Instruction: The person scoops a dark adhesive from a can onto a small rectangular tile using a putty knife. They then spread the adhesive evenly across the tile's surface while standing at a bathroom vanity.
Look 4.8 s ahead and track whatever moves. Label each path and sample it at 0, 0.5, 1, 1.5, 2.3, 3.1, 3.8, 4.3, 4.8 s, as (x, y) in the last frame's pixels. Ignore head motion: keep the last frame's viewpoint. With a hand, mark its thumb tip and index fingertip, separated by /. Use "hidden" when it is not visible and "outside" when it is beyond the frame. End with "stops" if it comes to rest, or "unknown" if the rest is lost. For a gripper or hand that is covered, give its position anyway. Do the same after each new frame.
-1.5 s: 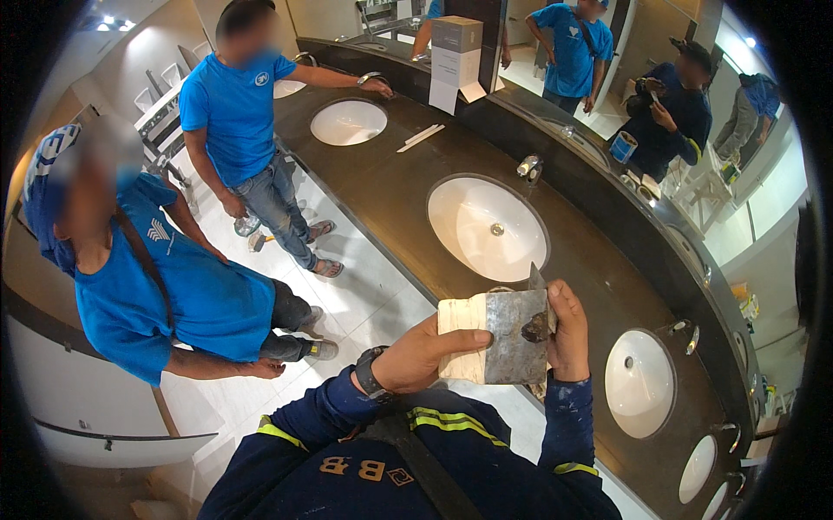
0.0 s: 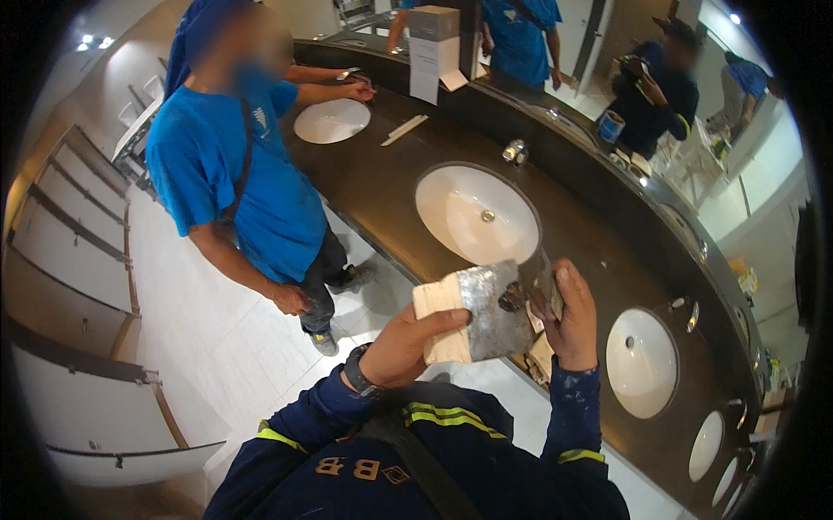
wide metal scraper with taped handle: (474, 313) (453, 314) (395, 272) (400, 276) (408, 258) (431, 251) (431, 253) (434, 258) (436, 263)
small putty knife: (544, 289) (496, 289) (553, 356) stops
small white squeeze tube: hidden hidden (534, 314) (530, 306) (567, 304) (440, 308) (441, 322) stops
left hand: (462, 314)/(474, 290) (432, 317)/(443, 284) (368, 267)/(393, 256) (370, 266)/(392, 251) (371, 251)/(397, 235) (395, 247)/(423, 233) (395, 247)/(428, 234) (398, 253)/(429, 242) (399, 256)/(428, 246)
right hand: (562, 269)/(549, 273) (523, 282)/(515, 289) (570, 354)/(569, 355) (530, 312)/(539, 305) (575, 293)/(578, 290) (436, 319)/(443, 296) (433, 327)/(442, 307) (442, 327)/(449, 305) (438, 334)/(435, 313)

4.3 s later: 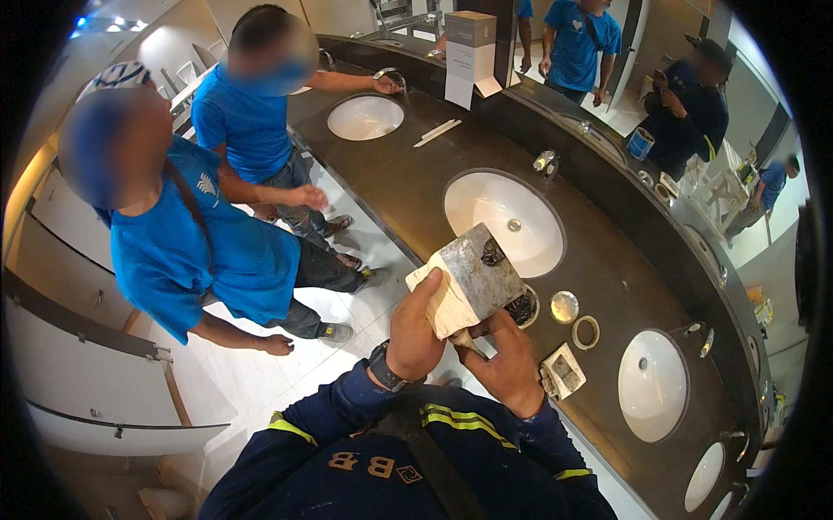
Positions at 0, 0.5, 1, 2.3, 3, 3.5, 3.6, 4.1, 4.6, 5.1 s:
wide metal scraper with taped handle: (466, 279) (467, 284) (466, 283) (485, 321) (487, 324) (486, 325) (486, 326) (482, 328) (454, 268) (460, 257)
small white squeeze tube: (467, 342) (464, 346) (468, 346) (556, 286) (555, 291) (552, 292) (552, 293) (546, 295) (508, 307) (478, 311)
left hand: (430, 273)/(461, 262) (430, 275)/(460, 265) (431, 275)/(461, 264) (457, 307)/(474, 293) (464, 308)/(478, 298) (463, 311)/(476, 299) (463, 312)/(476, 300) (465, 317)/(475, 302) (419, 266)/(441, 247) (420, 251)/(449, 230)
right hand: (466, 348)/(475, 326) (463, 355)/(461, 332) (458, 351)/(467, 327) (558, 299)/(558, 275) (560, 304)/(559, 282) (558, 304)/(557, 283) (558, 304)/(557, 283) (557, 306)/(556, 288) (511, 320)/(506, 305) (479, 320)/(477, 306)

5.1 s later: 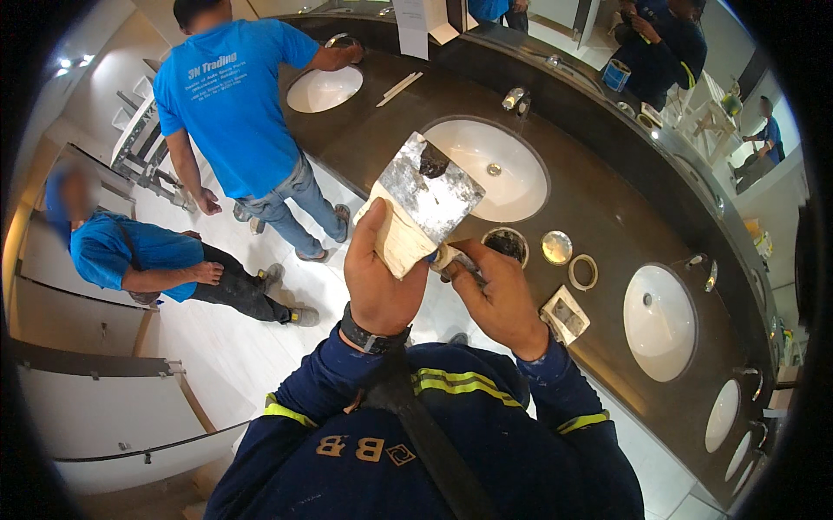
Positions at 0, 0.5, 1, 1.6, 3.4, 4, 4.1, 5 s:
wide metal scraper with taped handle: (420, 203) (442, 217) (446, 218) (447, 218) (437, 215) (435, 216) stops
small white squeeze tube: (454, 260) (465, 283) (458, 281) (472, 284) (462, 283) stops
left hand: (374, 202)/(404, 176) (399, 209)/(434, 188) (403, 213)/(438, 193) (403, 212)/(439, 192) (431, 242)/(425, 201) (401, 220)/(430, 198) (398, 217)/(428, 196) (416, 235)/(414, 206)
right hand: (456, 269)/(453, 254) (450, 299)/(458, 245) (462, 278)/(455, 272) (455, 302)/(469, 245) (461, 284)/(451, 277) (465, 278)/(454, 273) (464, 276)/(456, 270) (457, 296)/(457, 272)

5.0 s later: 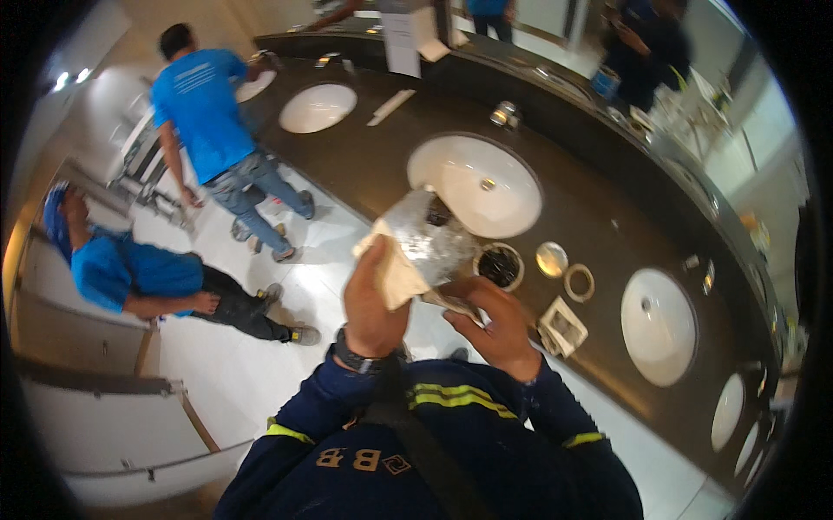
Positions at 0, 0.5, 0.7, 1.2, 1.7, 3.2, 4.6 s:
wide metal scraper with taped handle: (416, 247) (366, 239) (374, 240) (343, 257) (341, 268) (218, 385) (211, 402)
small putty knife: (562, 325) (562, 325) (562, 325) (562, 325) (564, 323) (195, 401) (184, 416)
small white squeeze tube: (452, 304) (575, 267) (574, 274) (554, 270) stops
left hand: (402, 262)/(398, 232) (337, 240)/(348, 215) (343, 240)/(353, 217) (308, 260)/(326, 237) (303, 278)/(324, 253) (202, 386)/(219, 368) (201, 407)/(214, 386)
right hand: (447, 318)/(446, 294) (575, 276)/(572, 266) (578, 272)/(581, 269) (567, 299)/(573, 294) (576, 332)/(585, 324) (257, 411)/(224, 396) (255, 428)/(209, 414)

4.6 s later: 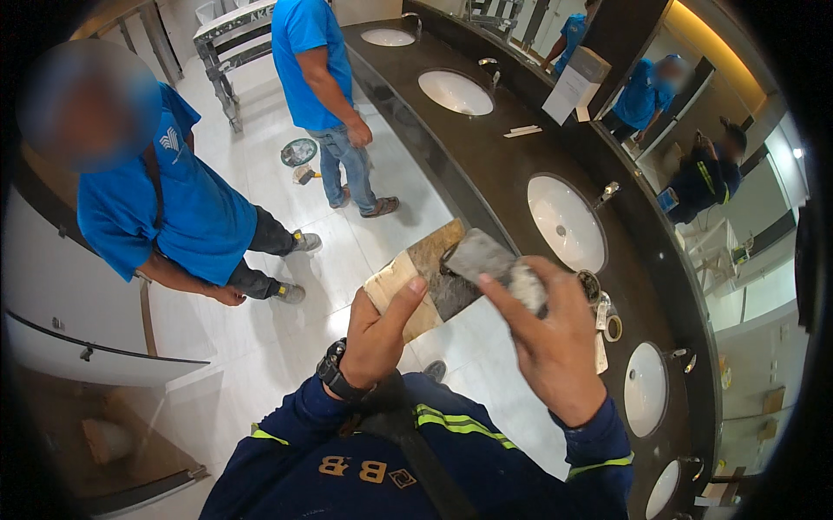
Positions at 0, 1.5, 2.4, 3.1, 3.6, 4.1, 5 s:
wide metal scraper with taped handle: (424, 279) (448, 287) (457, 280) (606, 413) (635, 452) (628, 474) (627, 462)
small putty knife: (495, 268) (496, 277) (568, 302) (623, 435) (649, 475) (653, 479) (662, 475)
left hand: (416, 280)/(431, 263) (423, 271)/(447, 260) (440, 273)/(442, 259) (601, 418)/(601, 411) (632, 457)/(636, 446) (626, 480)/(637, 463) (628, 463)/(630, 446)
right hand: (522, 317)/(489, 284) (507, 314)/(501, 279) (578, 316)/(569, 301) (620, 437)/(613, 432) (643, 478)/(643, 471) (649, 481)/(646, 475) (643, 491)/(654, 476)

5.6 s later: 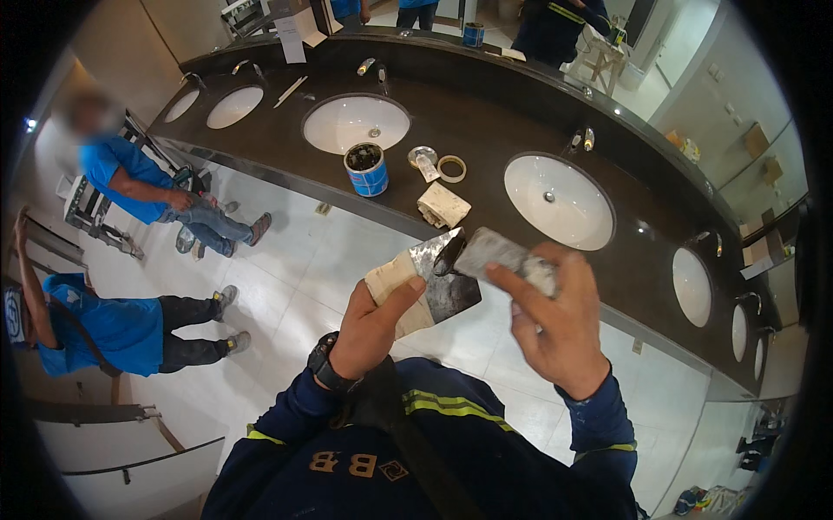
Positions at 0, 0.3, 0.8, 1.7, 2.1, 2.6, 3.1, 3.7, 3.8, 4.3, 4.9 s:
wide metal scraper with taped handle: (423, 282) (443, 282) (451, 289) (430, 311) (436, 299) (429, 306) (425, 300) (439, 297) (428, 288) (447, 327) (441, 304)
small putty knife: (505, 263) (503, 263) (523, 267) (496, 294) (513, 286) (536, 272) (517, 284) (500, 272) (541, 258) (514, 298) (504, 286)
left hand: (419, 284)/(425, 265) (426, 278)/(440, 258) (431, 280)/(446, 263) (440, 316)/(452, 276) (422, 304)/(434, 281) (410, 305)/(423, 279) (408, 297)/(412, 273) (422, 304)/(428, 276) (417, 301)/(427, 270) (453, 330)/(465, 291) (427, 307)/(441, 276)
right hand: (525, 307)/(502, 269) (512, 297)/(496, 267) (527, 282)/(520, 247) (507, 302)/(498, 290) (536, 319)/(525, 283) (546, 315)/(533, 280) (526, 331)/(497, 297) (511, 297)/(501, 267) (540, 283)/(536, 259) (529, 303)/(514, 300) (520, 318)/(500, 288)

